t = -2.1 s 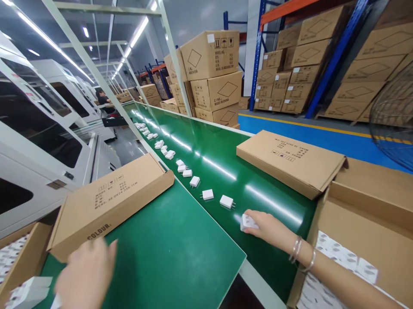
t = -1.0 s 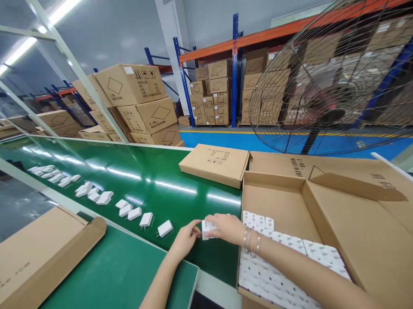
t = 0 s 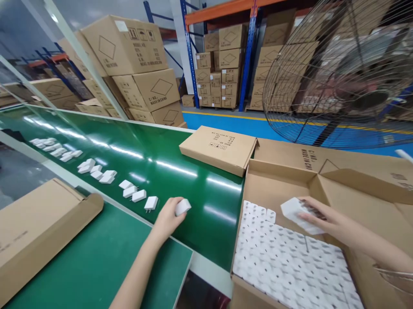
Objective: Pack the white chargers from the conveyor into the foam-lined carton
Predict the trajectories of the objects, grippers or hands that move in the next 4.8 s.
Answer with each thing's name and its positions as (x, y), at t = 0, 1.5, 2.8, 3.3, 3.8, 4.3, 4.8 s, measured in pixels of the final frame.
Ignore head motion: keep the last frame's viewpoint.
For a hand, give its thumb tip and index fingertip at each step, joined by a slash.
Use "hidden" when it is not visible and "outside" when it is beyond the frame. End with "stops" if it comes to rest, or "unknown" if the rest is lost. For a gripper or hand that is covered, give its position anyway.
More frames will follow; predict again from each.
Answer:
white charger: (183, 207) (195, 194) (299, 243) hidden hidden hidden hidden
stack of white chargers: (132, 191) (132, 191) (132, 191) (132, 191) (132, 191) (132, 191) (176, 197)
left hand: (183, 212)/(185, 202) (201, 203)/(202, 192) (324, 253)/(309, 236) (282, 212)/(274, 215) unknown

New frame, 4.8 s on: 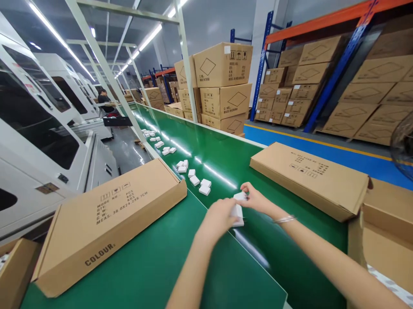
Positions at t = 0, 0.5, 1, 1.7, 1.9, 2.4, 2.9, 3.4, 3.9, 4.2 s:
stack of white chargers: (239, 207) (242, 224) (260, 226) (268, 226) (268, 227) (264, 231) (389, 296) outside outside outside
left hand: (238, 220)/(240, 210) (206, 190)/(209, 183) (208, 196)/(215, 195) (261, 224)/(264, 221) (261, 242)/(263, 217) (250, 230)/(253, 231) (250, 225)/(252, 225) (248, 221)/(250, 223) (251, 223)/(251, 225) (254, 225)/(253, 227)
right hand: (238, 203)/(237, 192) (247, 230)/(240, 221) (265, 236)/(258, 226) (276, 231)/(269, 222) (275, 239)/(270, 224) (261, 241)/(260, 227) (367, 243)/(359, 269) outside outside outside

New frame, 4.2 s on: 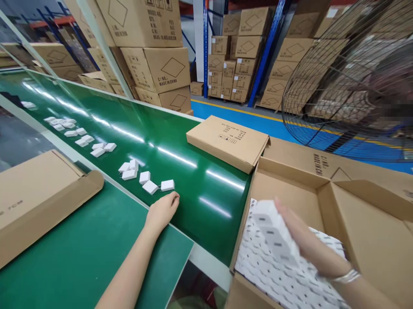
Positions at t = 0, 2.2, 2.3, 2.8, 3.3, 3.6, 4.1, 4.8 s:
stack of white chargers: hidden (132, 187) (157, 177) (189, 193) (181, 198) (192, 200) (281, 236) (289, 236)
right hand: (273, 196)/(263, 214) (133, 188)/(136, 183) (148, 180)/(150, 173) (190, 202)/(187, 190) (173, 208)/(180, 196) (182, 202)/(188, 196) (269, 200)/(259, 223) (273, 197)/(259, 215)

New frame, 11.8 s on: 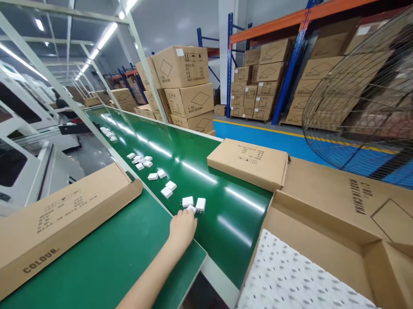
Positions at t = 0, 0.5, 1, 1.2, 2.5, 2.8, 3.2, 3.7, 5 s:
stack of white chargers: (200, 204) (200, 204) (197, 209) (196, 210) (209, 214) (226, 213) (307, 278) (307, 284) (299, 229)
white charger: hidden hidden hidden hidden (191, 198) (191, 198) (191, 198) (191, 198) (204, 208)
left hand: (195, 220)/(194, 216) (166, 197)/(166, 191) (166, 200)/(174, 196) (170, 203)/(176, 197) (194, 209)/(201, 208) stops

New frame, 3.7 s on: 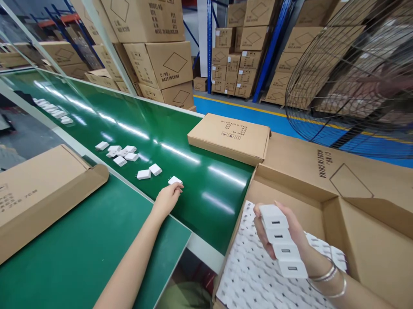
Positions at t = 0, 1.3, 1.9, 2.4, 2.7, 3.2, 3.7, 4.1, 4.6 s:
stack of white chargers: (282, 240) (276, 196) hidden hidden hidden hidden hidden hidden hidden
stack of white chargers: (156, 169) (156, 169) (156, 169) (178, 182) (184, 169) (160, 158) (170, 172) (200, 178) (187, 191)
white charger: (175, 181) (188, 188) (198, 193) hidden hidden hidden hidden hidden hidden
white charger: (144, 174) (144, 174) (144, 174) (167, 186) (175, 184) (185, 184) (188, 186) hidden hidden
left hand: (176, 190)/(183, 188) (176, 191)/(183, 188) (183, 196)/(194, 190) (149, 192)/(156, 184) (156, 189)/(161, 182) (164, 190)/(163, 182) (170, 193)/(167, 185) (175, 192)/(176, 184) (171, 197)/(175, 195)
right hand: (271, 200)/(259, 217) (266, 181)/(271, 191) (241, 180)/(242, 180) (170, 188)/(173, 180) (172, 173)/(175, 169) (140, 161)/(144, 156) (157, 173)/(160, 168) (188, 186)/(188, 180) (179, 200)/(179, 187)

